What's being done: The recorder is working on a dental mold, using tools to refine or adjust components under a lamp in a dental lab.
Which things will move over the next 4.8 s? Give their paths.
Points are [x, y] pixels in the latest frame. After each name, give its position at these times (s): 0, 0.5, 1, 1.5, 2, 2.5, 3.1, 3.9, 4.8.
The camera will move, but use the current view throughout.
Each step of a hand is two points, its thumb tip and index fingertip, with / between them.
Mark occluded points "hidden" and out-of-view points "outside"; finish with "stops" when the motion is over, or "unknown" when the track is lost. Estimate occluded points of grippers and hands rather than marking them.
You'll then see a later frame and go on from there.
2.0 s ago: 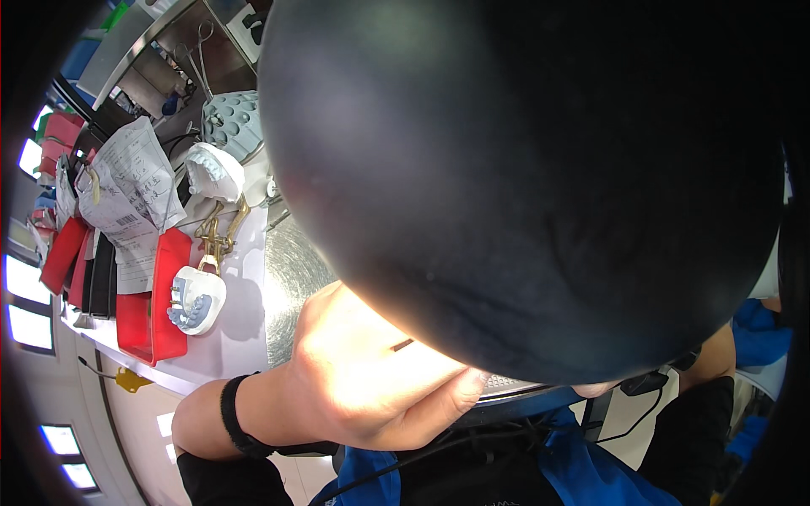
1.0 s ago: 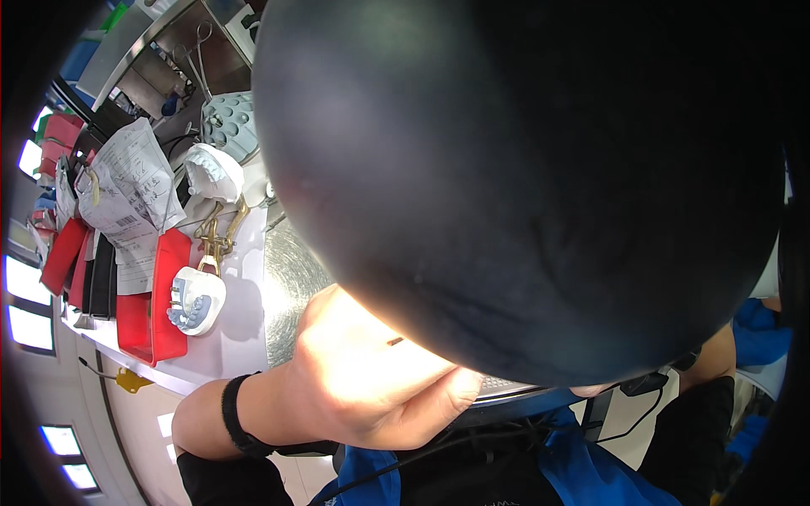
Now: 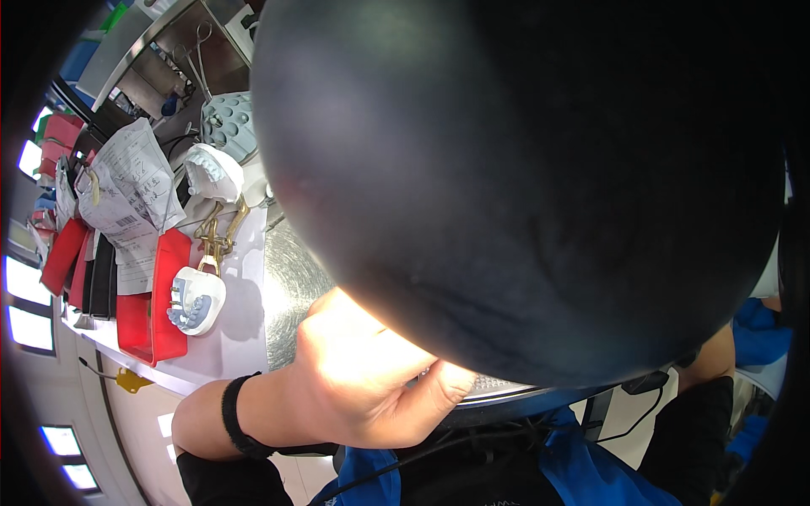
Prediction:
left hand: [451, 338]/[462, 328] [460, 352]/[468, 336] [446, 336]/[451, 322] [462, 337]/[462, 324] [474, 334]/[465, 330] [477, 333]/[458, 346] [470, 331]/[441, 349] [465, 332]/[447, 348] [408, 336]/[417, 344]
right hand: [556, 334]/[540, 320] [572, 309]/[554, 289] [530, 314]/[517, 296] [533, 315]/[520, 295] [529, 313]/[519, 294] [529, 314]/[519, 295] [525, 314]/[518, 292] [523, 309]/[516, 287] [539, 322]/[530, 283]

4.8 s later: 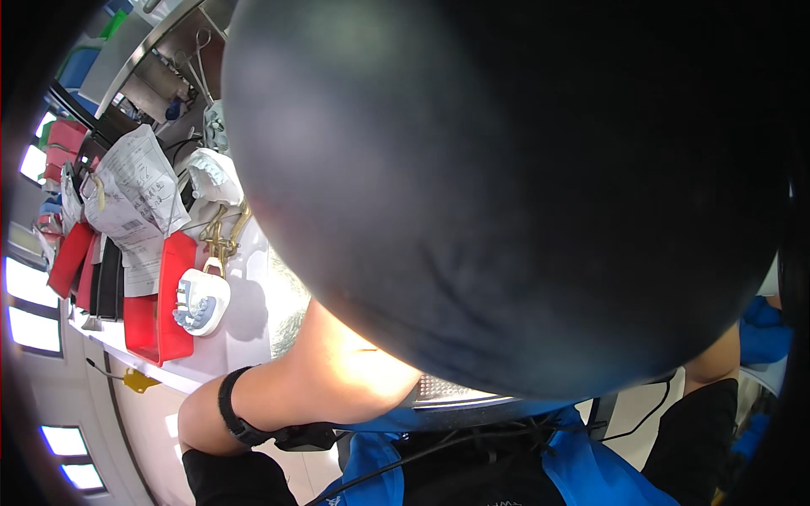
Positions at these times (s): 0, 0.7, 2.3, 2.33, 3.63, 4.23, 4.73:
left hand: [407, 338]/[415, 345] [433, 336]/[447, 322] [474, 347]/[489, 334] [473, 347]/[488, 334] [479, 372]/[487, 357] [481, 368]/[490, 359] [489, 371]/[499, 362]
right hand: [540, 323]/[529, 284] [531, 301]/[525, 280] [549, 295]/[534, 282] [547, 292]/[532, 278] [552, 403]/[554, 390] [543, 407]/[557, 397] [538, 393]/[557, 400]

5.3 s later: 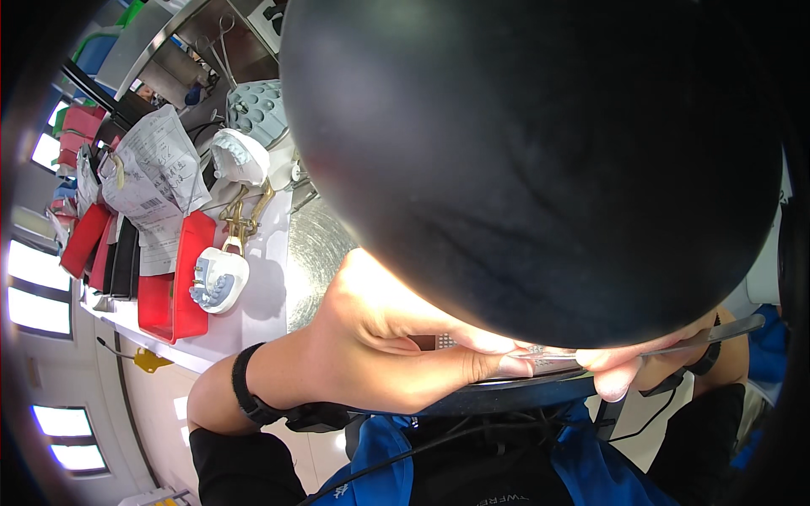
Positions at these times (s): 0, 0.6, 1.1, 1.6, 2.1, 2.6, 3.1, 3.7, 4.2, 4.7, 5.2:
metal scalpel: [651, 352] [643, 339] [637, 329] [633, 322] [638, 330] [641, 329] [640, 335] [633, 332] [637, 345] [646, 350] [639, 354]
small dental crown: [520, 352] [515, 349] [508, 345] [506, 342] [510, 344] [511, 348] [510, 350] [504, 344] [505, 348] [515, 351] [507, 351]
left hand: [494, 351]/[505, 338] [496, 354]/[509, 338] [494, 351]/[507, 338] [493, 344]/[509, 332] [491, 346]/[507, 335] [486, 344]/[505, 337] [491, 343]/[509, 335] [477, 343]/[497, 333] [487, 340]/[505, 331] [487, 344]/[513, 334] [485, 336]/[509, 328]
right hand: [549, 386]/[556, 374] [565, 383]/[571, 369] [539, 361]/[572, 371] [545, 372]/[574, 383] [531, 350]/[570, 362] [530, 350]/[574, 366] [559, 376]/[583, 393] [552, 364]/[550, 365] [560, 399]/[546, 376] [555, 405]/[549, 377] [559, 413]/[553, 384]

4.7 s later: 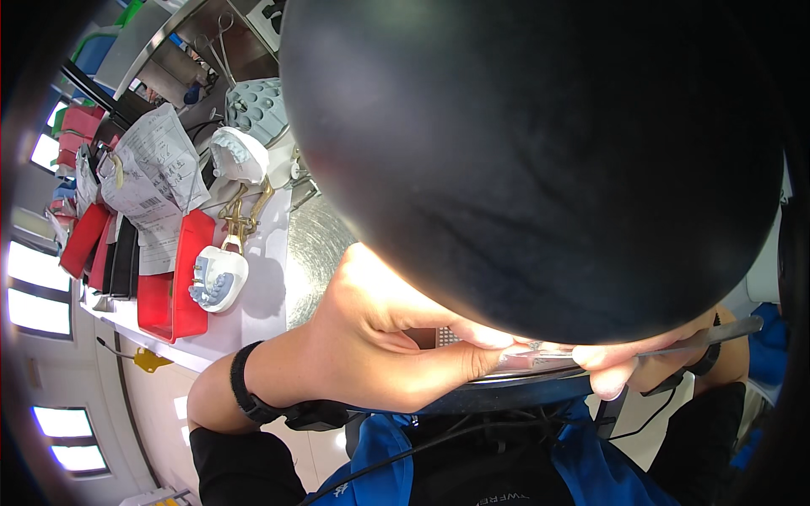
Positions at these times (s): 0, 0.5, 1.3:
left hand: [490, 342]/[516, 333] [488, 334]/[513, 327] [479, 342]/[499, 335]

